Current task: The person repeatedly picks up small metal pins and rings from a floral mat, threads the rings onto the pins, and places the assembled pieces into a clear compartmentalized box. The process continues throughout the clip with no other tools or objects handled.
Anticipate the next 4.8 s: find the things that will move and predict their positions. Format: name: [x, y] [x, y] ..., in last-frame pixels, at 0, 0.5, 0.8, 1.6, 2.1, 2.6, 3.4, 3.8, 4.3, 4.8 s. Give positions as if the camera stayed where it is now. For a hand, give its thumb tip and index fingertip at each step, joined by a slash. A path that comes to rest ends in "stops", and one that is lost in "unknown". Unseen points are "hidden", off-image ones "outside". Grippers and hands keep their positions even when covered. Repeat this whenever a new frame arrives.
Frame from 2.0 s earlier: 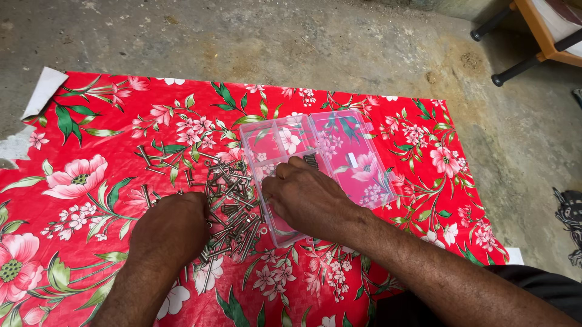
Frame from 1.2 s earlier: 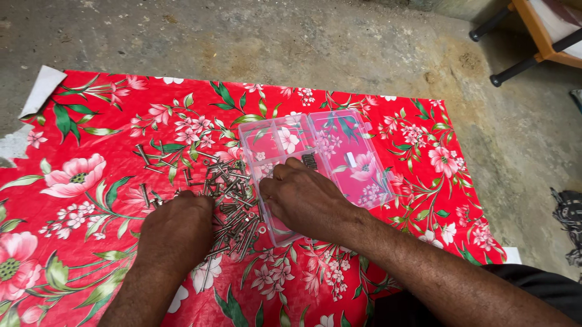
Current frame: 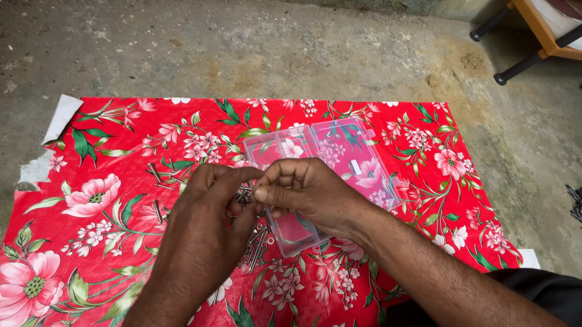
left hand: [251, 209]/[252, 167] [257, 207]/[259, 174] [259, 201]/[257, 172] stops
right hand: [260, 191]/[257, 195] [264, 189]/[263, 194] [272, 182]/[261, 186] [269, 180]/[265, 187] [271, 181]/[262, 186] [274, 179]/[263, 184] [271, 182]/[268, 187] [270, 183]/[266, 187] [269, 183]/[263, 186] [274, 182]/[267, 182]

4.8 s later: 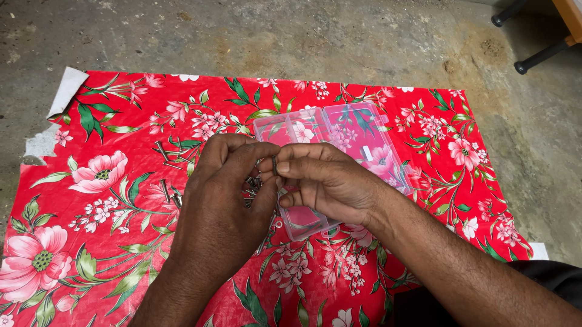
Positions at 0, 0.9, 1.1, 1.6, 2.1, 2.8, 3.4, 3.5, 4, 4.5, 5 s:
small dark metal pin with rings: [275, 166] [271, 164] [272, 164] [271, 167] [272, 164] [272, 165] [273, 165] [276, 162] [303, 159] [320, 157] [322, 156]
left hand: [272, 180]/[272, 153] [264, 172]/[266, 156] [269, 174]/[267, 157] [264, 169]/[266, 158] [270, 181]/[270, 150] [269, 182]/[269, 152] [274, 184]/[271, 149] [270, 182]/[267, 147] [262, 177]/[262, 155] stops
right hand: [288, 164]/[280, 164] [278, 173]/[275, 169] [278, 174]/[276, 168] [281, 171]/[269, 173] [282, 168]/[279, 168] [282, 163]/[274, 163] [285, 164]/[268, 135] [287, 160]/[271, 138] [337, 130]/[330, 120] [329, 160]/[325, 156] [334, 165]/[325, 149]

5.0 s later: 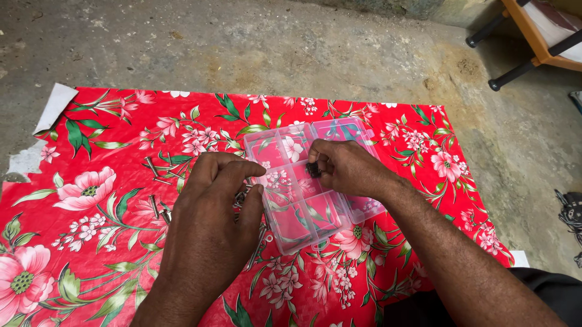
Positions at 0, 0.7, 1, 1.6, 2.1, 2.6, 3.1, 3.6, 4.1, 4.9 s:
left hand: [256, 192]/[257, 174] [258, 193]/[259, 177] [259, 194]/[258, 179] [258, 193]/[258, 180] [257, 194]/[257, 183] [259, 195]/[259, 182] [255, 196]/[258, 183] [256, 196]/[257, 184] [229, 183]/[229, 174] [184, 236]/[190, 222]
right hand: [325, 177]/[316, 163] [321, 186]/[318, 181] [322, 182]/[317, 174] [322, 182]/[319, 178] [322, 183]/[313, 175] [319, 183]/[313, 179] [321, 182]/[308, 165] [321, 184]/[309, 167] [316, 186]/[307, 171] [276, 246]/[263, 240]

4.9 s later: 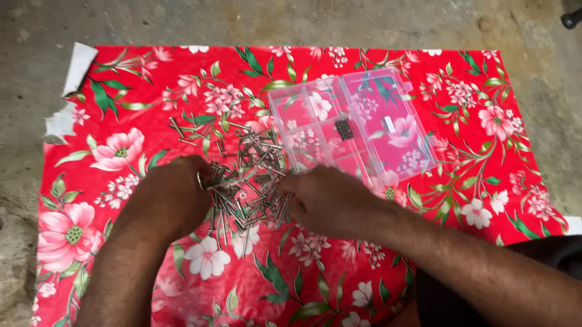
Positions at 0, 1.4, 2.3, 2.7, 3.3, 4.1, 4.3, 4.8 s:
left hand: [206, 191]/[211, 178] [205, 188]/[202, 152] [239, 184]/[252, 149] [253, 191]/[257, 172] [245, 189]/[248, 170] [257, 183]/[259, 171] [259, 180]/[257, 173] [255, 159]/[250, 164]
right hand: [296, 203]/[282, 197] [296, 214]/[277, 169] [288, 208]/[277, 159] [285, 204]/[279, 153] [287, 212]/[269, 168] [285, 215]/[270, 172] [284, 215]/[268, 174] [282, 208]/[266, 169]

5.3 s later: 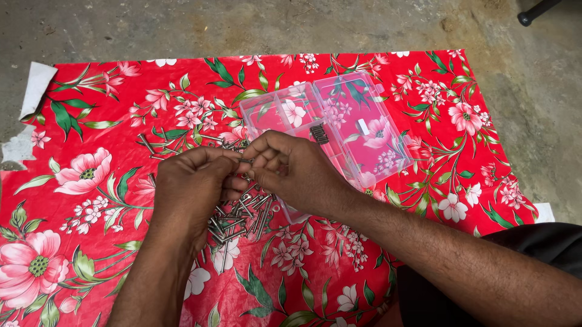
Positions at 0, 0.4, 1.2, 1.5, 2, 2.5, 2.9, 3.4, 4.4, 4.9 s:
small dark metal pin with rings: [245, 161] [249, 157] [263, 147] [260, 139] [260, 143] [262, 145] [261, 144] [261, 143] [260, 146] [260, 140]
left hand: [229, 159]/[238, 159] [247, 171]/[253, 167] [265, 168]/[259, 137] [264, 162]/[251, 129] [265, 159]/[252, 130] [267, 165]/[253, 134] [267, 162]/[256, 131] [261, 161]/[254, 130] [264, 159]/[258, 135] [253, 152]/[249, 135]
right hand: [256, 173]/[248, 159] [260, 159]/[251, 151] [263, 144]/[261, 110] [268, 136]/[256, 124] [273, 141]/[265, 149] [277, 140]/[261, 148] [272, 145]/[269, 152] [272, 144]/[265, 151] [267, 154]/[265, 149] [271, 145]/[265, 139]

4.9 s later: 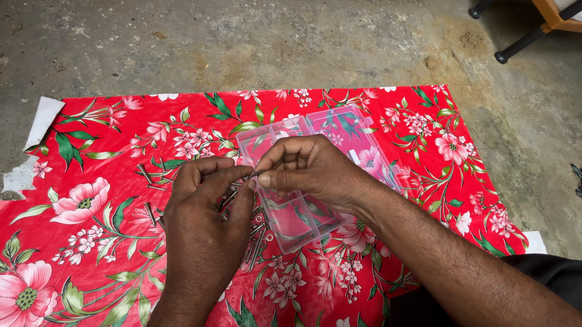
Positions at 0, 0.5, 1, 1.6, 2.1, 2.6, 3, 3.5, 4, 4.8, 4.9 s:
small dark metal pin with rings: [256, 174] [254, 180] [254, 179] [252, 183] [254, 180] [255, 182] [258, 181] [256, 172] [310, 137] [311, 166] [311, 166]
left hand: [249, 186]/[245, 170] [253, 193]/[246, 177] [252, 195]/[245, 179] [249, 191]/[245, 174] [258, 200]/[252, 167] [260, 199]/[253, 170] [255, 197]/[245, 172] [255, 193]/[237, 173] [245, 193]/[238, 177] [241, 190]/[239, 177] [241, 189]/[239, 178]
right hand: [266, 179]/[261, 172] [264, 175]/[262, 174] [264, 177]/[258, 171] [264, 184]/[256, 181] [266, 179]/[260, 183] [267, 179]/[259, 184] [262, 189]/[261, 182] [265, 178]/[257, 177] [315, 141]/[312, 129] [320, 173]/[317, 168] [322, 176]/[320, 169]

